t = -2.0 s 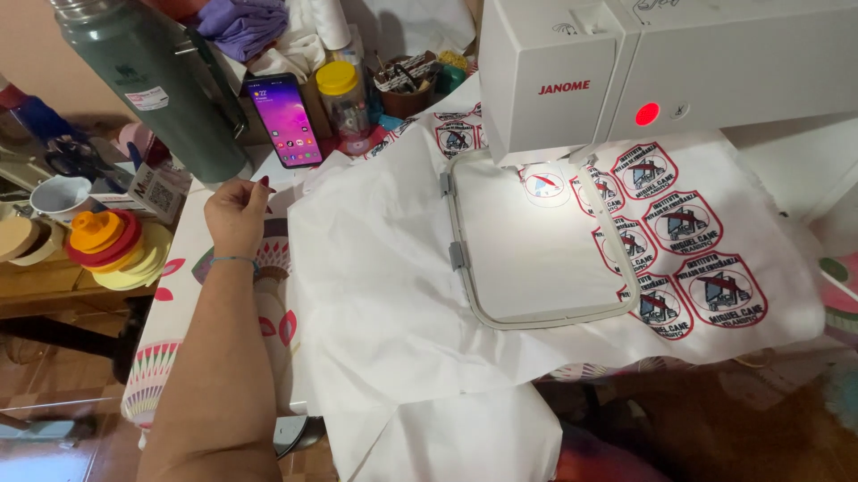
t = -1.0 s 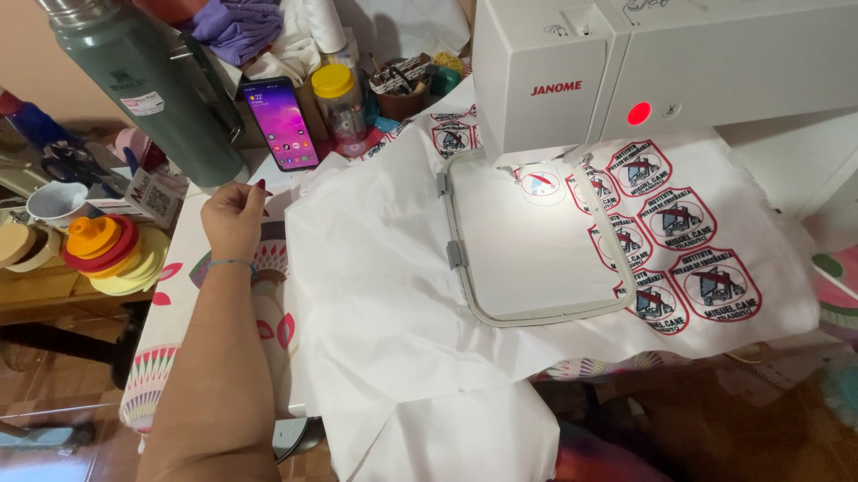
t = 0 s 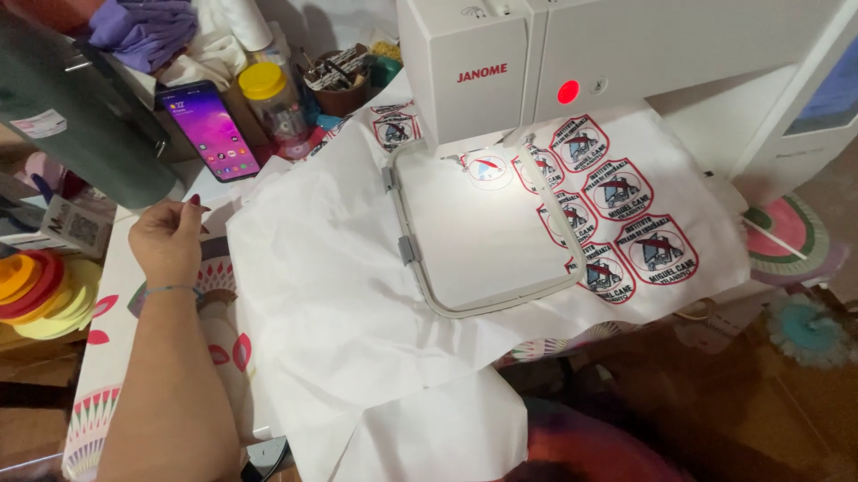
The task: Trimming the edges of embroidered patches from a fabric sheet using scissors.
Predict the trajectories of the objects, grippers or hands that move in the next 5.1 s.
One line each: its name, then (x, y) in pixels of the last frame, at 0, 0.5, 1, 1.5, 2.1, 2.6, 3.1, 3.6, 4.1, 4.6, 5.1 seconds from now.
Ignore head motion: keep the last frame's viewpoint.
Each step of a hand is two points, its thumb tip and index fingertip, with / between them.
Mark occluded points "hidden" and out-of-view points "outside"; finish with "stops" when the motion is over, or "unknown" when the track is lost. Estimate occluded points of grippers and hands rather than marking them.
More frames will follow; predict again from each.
gold-handled scissors: (692, 313) (692, 313) (692, 313) (692, 313) (692, 313) (681, 320) (676, 336) (767, 476) (748, 447) (708, 404) (699, 390)
left hand: (190, 208)/(202, 217) (186, 208)/(197, 220) (188, 208)/(199, 220) (189, 209)/(199, 219) (179, 221)/(192, 228) (171, 222)/(186, 234) (429, 369)/(419, 350) (527, 420)/(575, 347) (585, 372)/(620, 329) (576, 397)/(614, 334) (577, 401)/(614, 333)
right hand: (568, 381)/(565, 371) (581, 380)/(561, 383) (595, 374)/(587, 362) (597, 377)/(601, 375) (724, 334)/(707, 312) (685, 331)/(662, 289) (719, 373)/(689, 322) outside outside/(747, 477) (759, 461)/(714, 429) (739, 448)/(709, 416)

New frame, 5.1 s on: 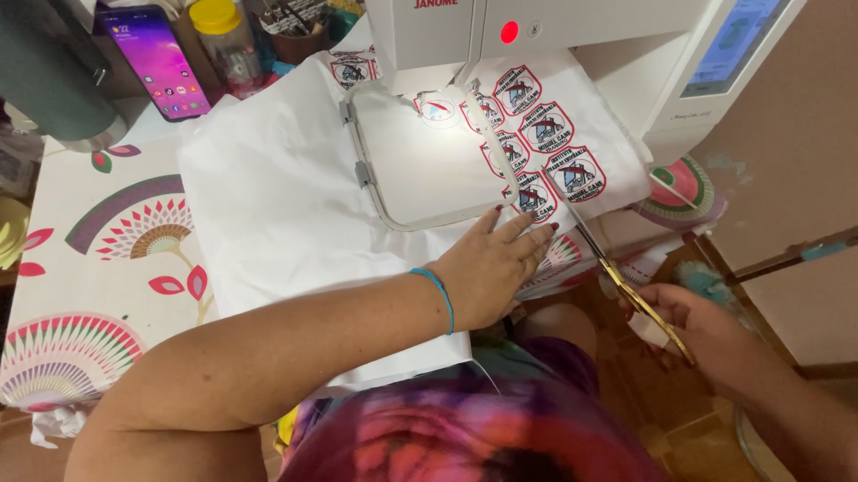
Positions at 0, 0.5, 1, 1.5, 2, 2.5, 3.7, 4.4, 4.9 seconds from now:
gold-handled scissors: (611, 270) (611, 276) (594, 257) (593, 257) (583, 246) (580, 241) (585, 233) (561, 217) (563, 214)
left hand: (518, 304)/(550, 243) (515, 306)/(546, 247) (514, 307)/(547, 245) (515, 309)/(546, 245) (517, 311)/(546, 246) (516, 314)/(544, 250) (155, 154)/(156, 193) (147, 154)/(145, 198) (150, 155)/(144, 199)
right hand: (642, 332)/(621, 312) (647, 343)/(622, 316) (627, 310)/(607, 301) (616, 321)/(603, 299) (603, 305)/(590, 284) (603, 293)/(587, 283) (596, 273)/(593, 261) (598, 262)/(576, 244) (614, 274)/(583, 246)

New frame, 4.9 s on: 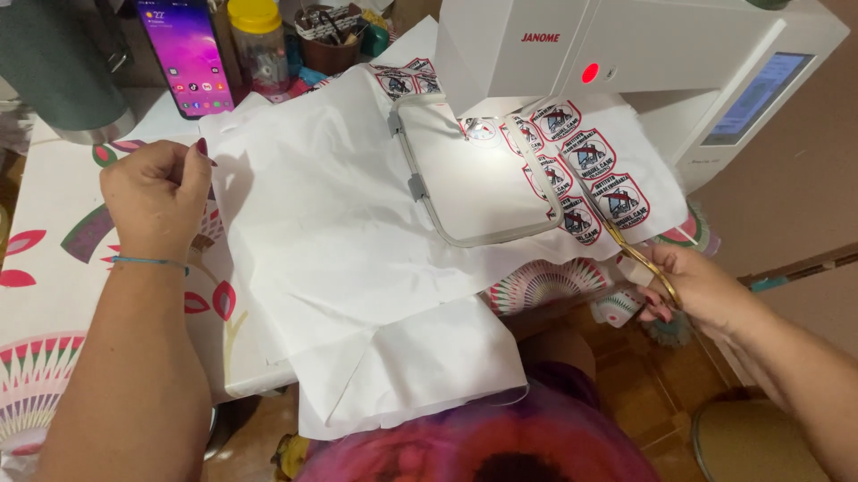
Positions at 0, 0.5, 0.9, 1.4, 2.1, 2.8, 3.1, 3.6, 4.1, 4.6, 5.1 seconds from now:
gold-handled scissors: (615, 233) (609, 223) (607, 216) (603, 210) (596, 201) (592, 195) (591, 189) (586, 180) stops
left hand: (192, 148)/(182, 196) (195, 147)/(192, 187) (193, 150)/(183, 193) (193, 150)/(178, 196) (192, 147)/(178, 192) (193, 148)/(177, 194) (195, 145)/(195, 183) (196, 144)/(185, 188) (196, 146)/(185, 189) (198, 145)/(186, 190) (198, 145)/(192, 185)
right hand: (645, 291)/(613, 265) (639, 279)/(628, 272) (628, 253)/(620, 266) (636, 258)/(629, 259) (630, 239)/(617, 242) (604, 221)/(618, 233) (597, 219)/(620, 234) (622, 226)/(621, 225) (621, 213)/(617, 216) (625, 208)/(609, 217) (624, 204)/(606, 207)

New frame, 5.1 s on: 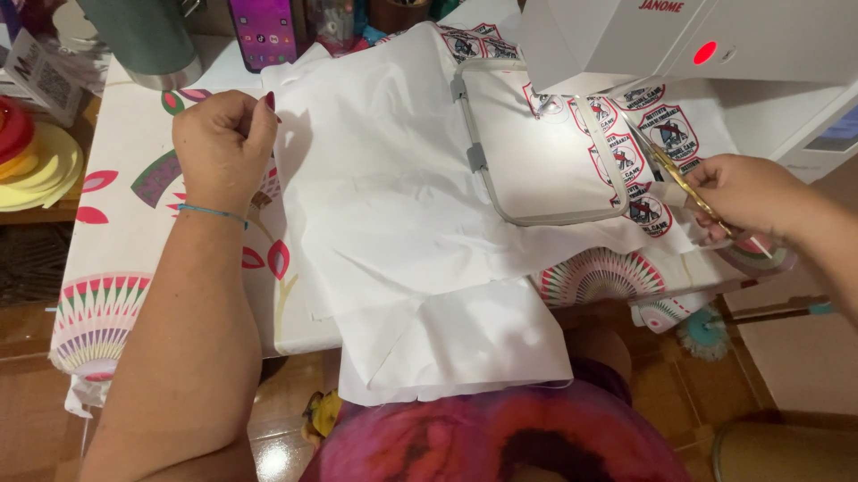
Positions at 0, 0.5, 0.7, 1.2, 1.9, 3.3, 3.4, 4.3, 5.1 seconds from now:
gold-handled scissors: (666, 163) (665, 153) (663, 151) (660, 151) (657, 146) (672, 152) (673, 150) (656, 138) (646, 135)
right hand: (706, 202)/(683, 203) (715, 194)/(682, 189) (710, 191)/(679, 188) (699, 199)/(685, 198) (692, 193)/(677, 189) (704, 194)/(686, 178) (704, 194)/(682, 175) (691, 184)/(680, 180) (687, 180)/(675, 181)

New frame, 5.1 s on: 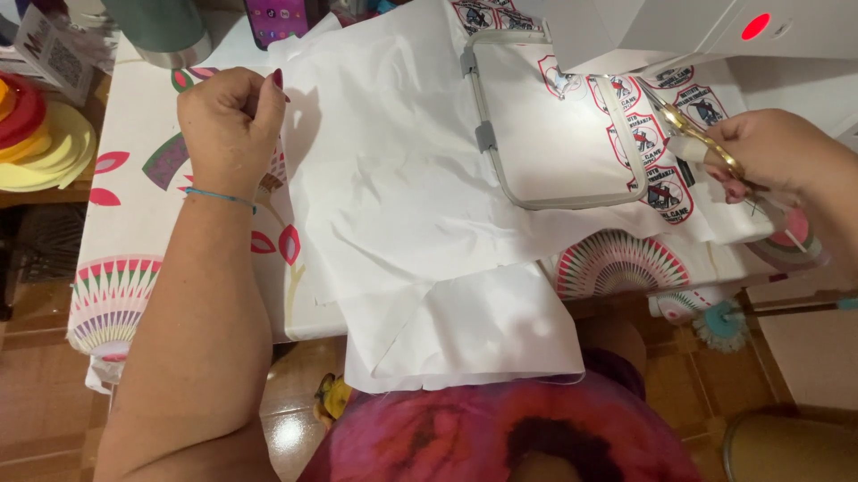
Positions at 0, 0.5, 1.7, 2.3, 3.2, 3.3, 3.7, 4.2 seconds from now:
gold-handled scissors: (676, 119) (675, 120) (654, 118) (648, 106) (637, 91) (643, 92) (666, 112) (797, 392)
left hand: (272, 79)/(268, 120) (258, 88)/(260, 119) (240, 92)/(252, 114) (241, 93)/(249, 119) (242, 92)/(255, 114) (244, 89)/(258, 109) (241, 98)/(254, 120) (463, 145)/(465, 166)
right hand: (718, 169)/(706, 170) (704, 160)/(689, 167) (649, 130)/(658, 148) (656, 125)/(657, 134) (645, 111)/(646, 129) (651, 114)/(651, 135) (685, 134)/(677, 152) (831, 471)/(777, 418)

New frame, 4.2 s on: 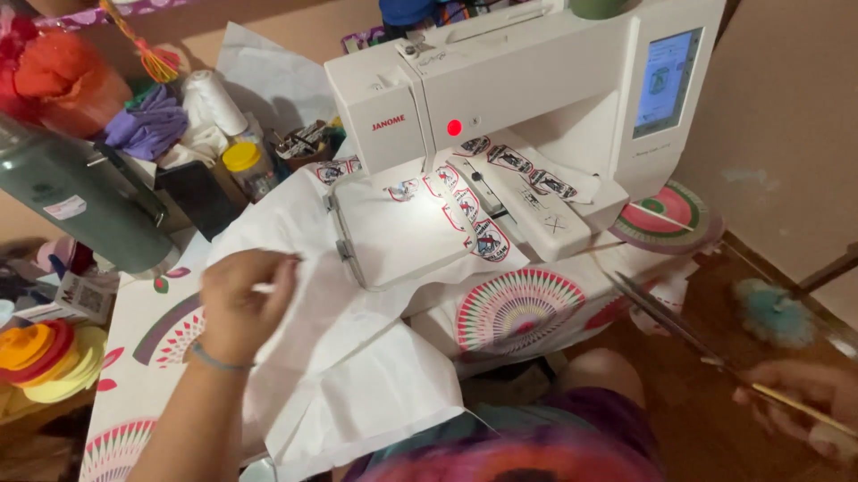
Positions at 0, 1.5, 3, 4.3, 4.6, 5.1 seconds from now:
gold-handled scissors: (731, 371) (744, 338) (537, 393) (521, 415) stops
fabric strip with three embroidered patches: (526, 169) (705, 457) (363, 467) (409, 481) stops
left hand: (288, 265)/(299, 277) (609, 454)/(629, 414) (336, 421)/(332, 436) (384, 408)/(380, 446) (383, 408)/(374, 448) (381, 411)/(361, 449)
right hand: (786, 445)/(732, 404) (785, 443)/(690, 353) (568, 454)/(542, 405) (575, 473)/(537, 420) (574, 473)/(538, 420) (574, 477)/(538, 433)

